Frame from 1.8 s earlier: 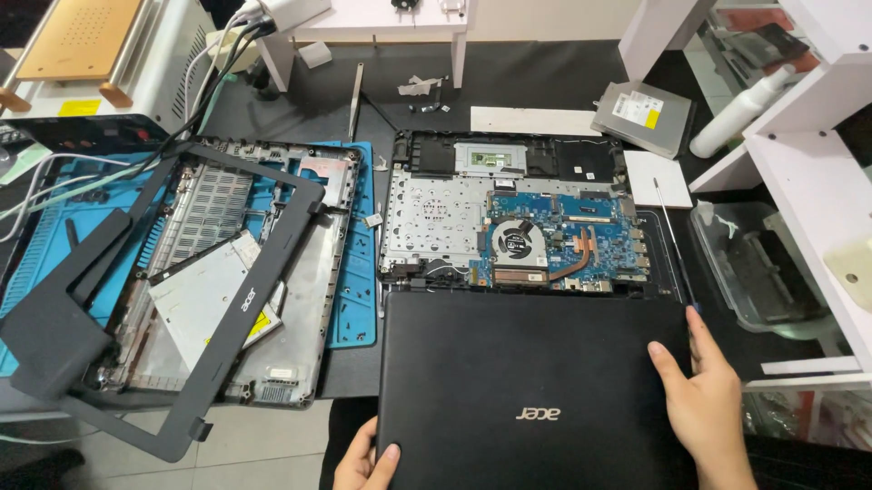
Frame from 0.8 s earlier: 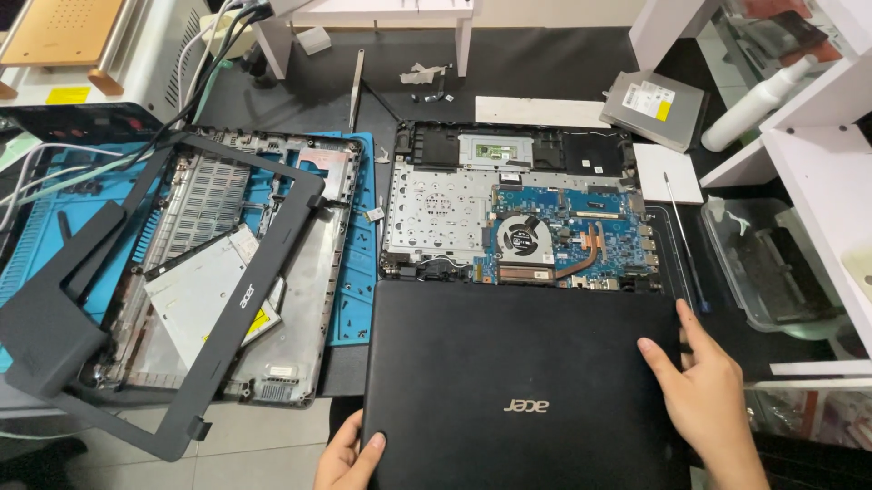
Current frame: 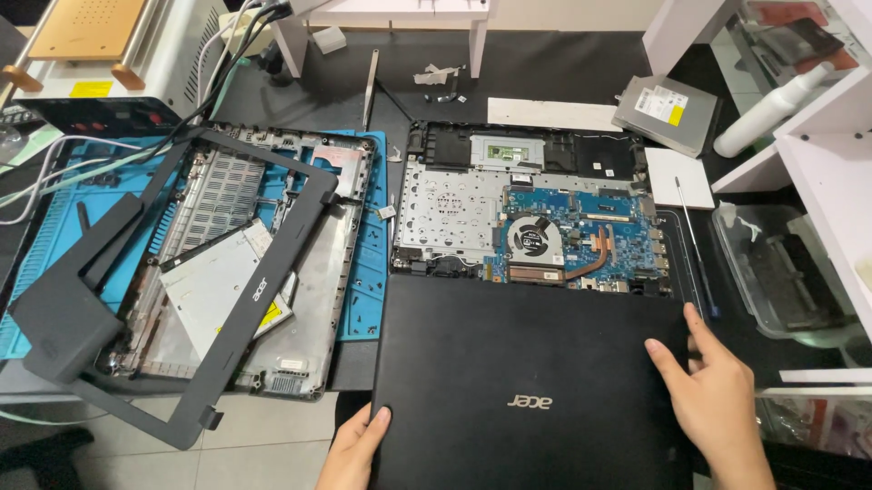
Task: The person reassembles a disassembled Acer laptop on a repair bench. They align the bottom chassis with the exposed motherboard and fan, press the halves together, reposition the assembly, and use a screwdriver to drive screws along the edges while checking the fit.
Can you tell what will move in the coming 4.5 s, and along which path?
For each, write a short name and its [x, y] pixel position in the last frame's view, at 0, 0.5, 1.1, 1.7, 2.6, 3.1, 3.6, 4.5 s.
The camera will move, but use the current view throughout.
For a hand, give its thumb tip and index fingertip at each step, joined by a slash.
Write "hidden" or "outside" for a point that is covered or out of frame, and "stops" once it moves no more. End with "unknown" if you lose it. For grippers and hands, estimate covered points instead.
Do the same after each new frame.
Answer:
black Acer laptop screen lid: [529, 387] [532, 385] [531, 384] [529, 383] [530, 373] [568, 337] [448, 173] [684, 468]
laptop chassis with blue motherboard and fan: [529, 207] [529, 207] [529, 207] [529, 207] [529, 207] [529, 207] [625, 267] [541, 200]
left hand: [385, 413]/[400, 397] [388, 411]/[409, 405] [387, 412]/[408, 408] [404, 423]/[410, 399] [391, 435]/[400, 405] [368, 359]/[375, 329] [216, 300]/[196, 258] outside
right hand: [650, 348]/[695, 307] [598, 318]/[613, 273] [412, 297]/[402, 247] [411, 298]/[404, 248] [704, 355]/[707, 325] [835, 346]/[831, 328] [652, 264]/[679, 244] [702, 226]/[681, 195]

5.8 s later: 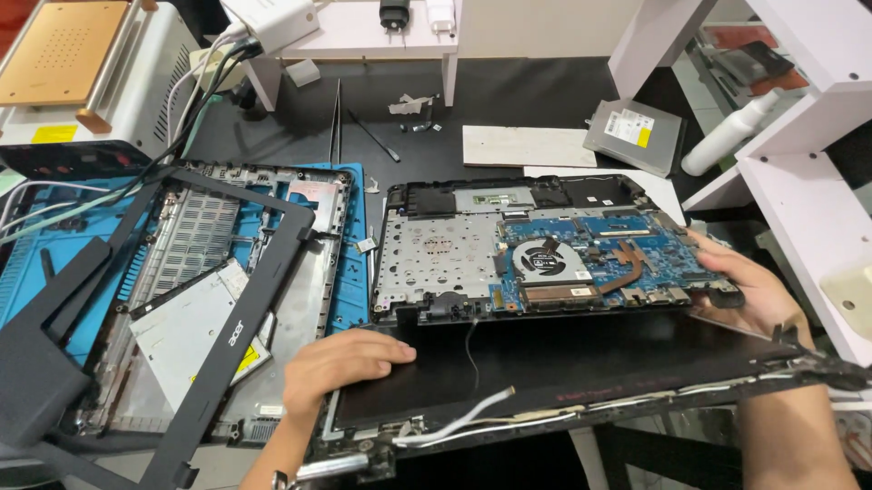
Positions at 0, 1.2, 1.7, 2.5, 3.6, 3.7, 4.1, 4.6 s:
black Acer laptop screen lid: [559, 370] [565, 425] [547, 439] [531, 439] [551, 464] [557, 465] hidden hidden
laptop chassis with blue motherboard and fan: [538, 252] [551, 311] [538, 324] [530, 326] [542, 361] [544, 363] [541, 365] [523, 377]
left hand: [379, 382]/[384, 364] [387, 376]/[383, 353] [387, 380]/[372, 357] [382, 374]/[365, 349] [376, 362]/[369, 329] [380, 369]/[370, 342] [381, 374]/[372, 350] [385, 384]/[370, 349]
right hand: [703, 258]/[670, 235] [732, 321]/[699, 286] [736, 339]/[683, 307] [662, 349]/[666, 302] [718, 393]/[680, 316] [716, 391]/[684, 317] [714, 386]/[677, 337] [701, 396]/[682, 354]

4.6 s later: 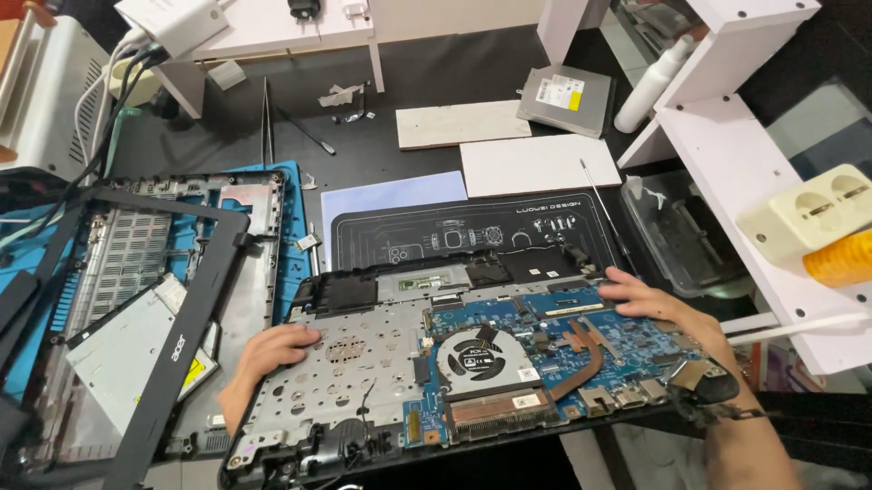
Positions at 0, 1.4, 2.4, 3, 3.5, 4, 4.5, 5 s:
black Acer laptop screen lid: hidden [484, 242] [501, 275] [521, 357] hidden hidden hidden hidden
laptop chassis with blue motherboard and fan: [470, 354] [506, 149] [515, 209] [520, 333] [489, 310] [473, 312] stops
left hand: [319, 384]/[301, 350] [313, 278]/[289, 253] [327, 311]/[297, 280] [332, 381]/[335, 357] [332, 352]/[344, 333] [321, 329]/[310, 296] [311, 351]/[315, 301] [343, 357]/[334, 312]
right hand: [636, 348]/[616, 310] [668, 218]/[694, 162] [755, 219]/[746, 169] [716, 307]/[758, 299] [658, 292]/[684, 302] [633, 340]/[648, 339] [610, 353]/[622, 338] [610, 360]/[652, 312]

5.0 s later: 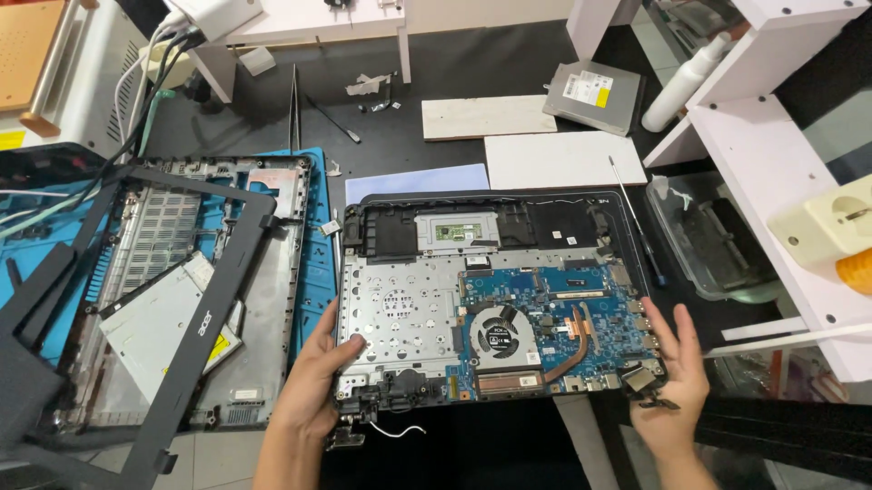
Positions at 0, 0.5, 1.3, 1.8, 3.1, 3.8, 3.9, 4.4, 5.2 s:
laptop chassis with blue motherboard and fan: [490, 302] [494, 275] [492, 263] [496, 265] [489, 268] [500, 265] [505, 262] stops
left hand: [364, 339]/[355, 295] [370, 304]/[363, 259] [375, 292]/[373, 258] [379, 296]/[374, 259] [377, 290]/[369, 260] [369, 298]/[362, 266] [362, 307]/[356, 268] [369, 372]/[370, 310] [396, 387]/[383, 330]
right hand: [628, 356]/[675, 310] [629, 332]/[648, 291] [644, 354]/[655, 304] [649, 355]/[662, 307] [626, 361]/[633, 314] [647, 338]/[658, 315] [653, 332]/[665, 314] [667, 315]/[680, 310] [664, 320]/[675, 311]

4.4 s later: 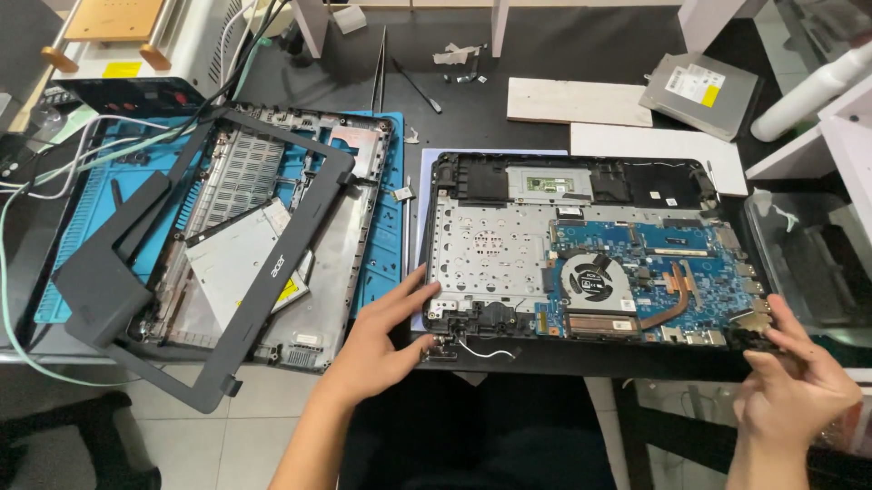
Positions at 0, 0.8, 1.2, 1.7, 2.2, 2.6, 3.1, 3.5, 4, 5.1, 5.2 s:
laptop chassis with blue motherboard and fan: [583, 252] [580, 252] [575, 251] [574, 258] [564, 253] stops
left hand: [425, 342]/[435, 282] [450, 361]/[447, 304] [456, 354]/[442, 306] [457, 348]/[443, 310] stops
right hand: [744, 341]/[761, 338] [739, 345]/[755, 338] [737, 349]/[750, 341] [728, 351]/[759, 338] [712, 353]/[719, 344] [709, 355]/[715, 337] [714, 356]/[724, 341] [712, 354]/[723, 340] [712, 354]/[715, 331] [700, 361]/[698, 307] [701, 361]/[700, 313]

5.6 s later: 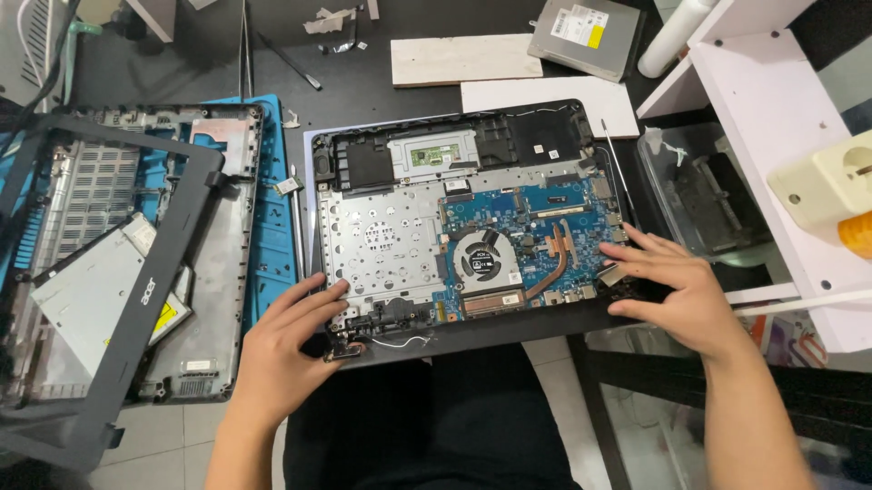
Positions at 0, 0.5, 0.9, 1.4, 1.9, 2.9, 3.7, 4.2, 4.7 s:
left hand: [357, 346]/[342, 304] [525, 372]/[502, 290] [623, 298]/[605, 263] [622, 293]/[602, 261] [624, 294]/[606, 255] [619, 336]/[614, 279] [618, 329]/[603, 302] [613, 323]/[599, 292] [612, 309]/[597, 293]
right hand: [611, 311]/[609, 271] [627, 300]/[626, 263] [633, 294]/[631, 266] [633, 290]/[631, 268] [628, 282]/[625, 249] [618, 320]/[626, 279] [623, 328]/[629, 267] [624, 326]/[634, 277] [626, 314]/[636, 274]

